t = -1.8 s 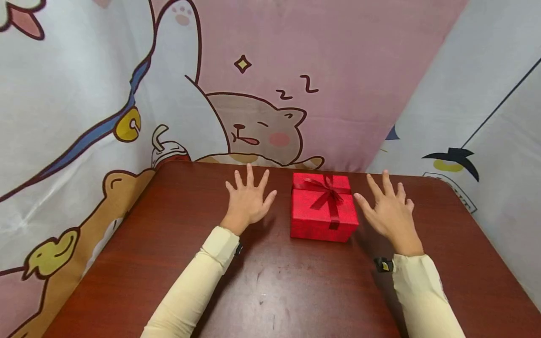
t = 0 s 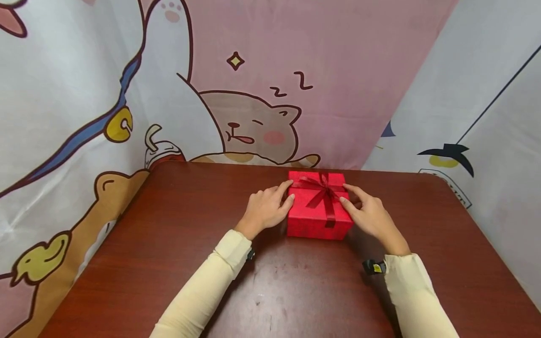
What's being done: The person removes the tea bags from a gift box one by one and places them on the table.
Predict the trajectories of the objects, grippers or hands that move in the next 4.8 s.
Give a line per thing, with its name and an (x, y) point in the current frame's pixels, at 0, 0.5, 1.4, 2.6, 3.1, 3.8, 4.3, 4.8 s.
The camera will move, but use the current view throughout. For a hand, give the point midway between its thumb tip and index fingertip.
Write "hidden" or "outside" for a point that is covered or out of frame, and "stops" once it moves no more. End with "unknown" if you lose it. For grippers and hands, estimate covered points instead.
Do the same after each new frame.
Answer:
red gift box lid with ribbon bow: (320, 197) (319, 198) (320, 197) (310, 185) (281, 184) (250, 187) (234, 190) (224, 197)
left hand: (299, 189) (300, 190) (300, 188) (287, 174) (260, 173) (227, 176) (213, 178) (205, 187)
right hand: (349, 192) (349, 193) (349, 192) (342, 176) (314, 174) (281, 176) (266, 178) (256, 187)

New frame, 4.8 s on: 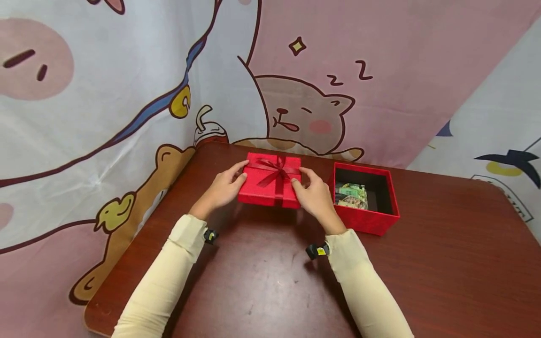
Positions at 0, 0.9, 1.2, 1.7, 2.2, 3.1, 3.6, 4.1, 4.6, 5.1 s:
red gift box lid with ribbon bow: (271, 179) (271, 189) (272, 191) (274, 192) stops
left hand: (254, 168) (256, 178) (257, 179) (259, 182) (260, 184) (261, 186) (264, 180) (269, 177) (280, 175) (294, 174)
right hand: (303, 173) (300, 184) (300, 186) (302, 187) (302, 188) (302, 189) (302, 184) (302, 179) (309, 174) (328, 170)

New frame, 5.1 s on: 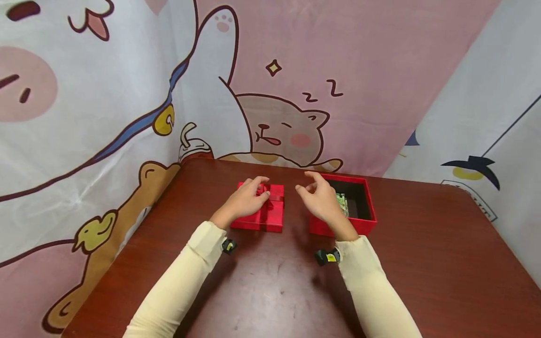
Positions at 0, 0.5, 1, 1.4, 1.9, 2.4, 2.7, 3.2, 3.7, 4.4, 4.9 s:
left hand: (276, 186) (290, 185) (304, 186) (313, 186) (323, 187) (327, 188) (329, 189) (327, 194) stops
right hand: (307, 180) (325, 180) (340, 182) (350, 184) (361, 188) (367, 192) (370, 192) (359, 189) (346, 194) stops

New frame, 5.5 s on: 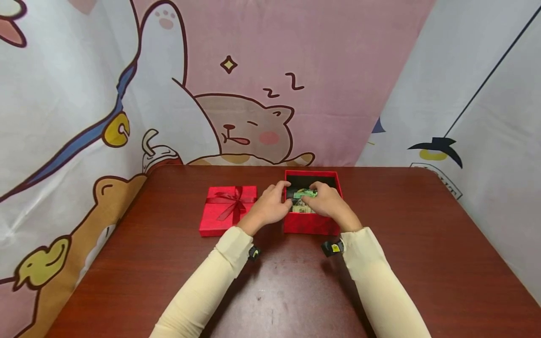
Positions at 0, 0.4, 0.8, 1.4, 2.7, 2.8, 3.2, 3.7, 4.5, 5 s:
tea bag with yellow label: hidden hidden hidden hidden (312, 196) (312, 195) (315, 194) (323, 188) (343, 184) (358, 184)
right hand: (313, 192) (315, 190) (314, 200) (316, 210) (324, 184) (324, 184) (325, 184) (333, 184) (357, 181) (373, 180)

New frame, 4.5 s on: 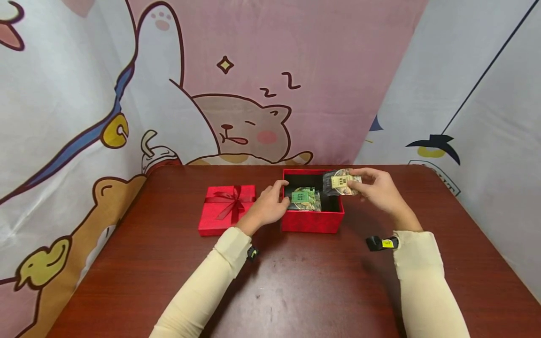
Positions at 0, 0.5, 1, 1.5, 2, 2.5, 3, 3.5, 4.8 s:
tea bag with yellow label: (341, 182) (355, 181) (361, 187) (356, 195) (353, 200) stops
right hand: (354, 179) (371, 178) (378, 184) (369, 193) (364, 197) (365, 198) (369, 197) (371, 197) (365, 180)

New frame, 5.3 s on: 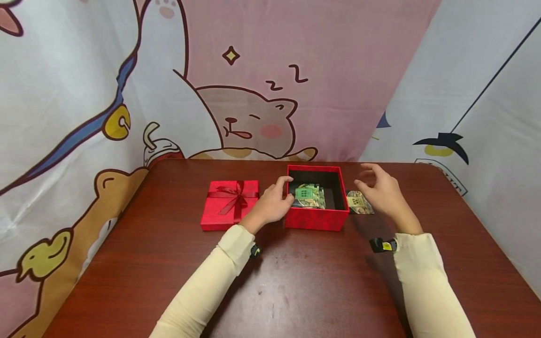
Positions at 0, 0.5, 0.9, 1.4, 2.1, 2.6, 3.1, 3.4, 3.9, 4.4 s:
right hand: (365, 173) (357, 170) (349, 170) (336, 170) (323, 175) (320, 180) (317, 182) stops

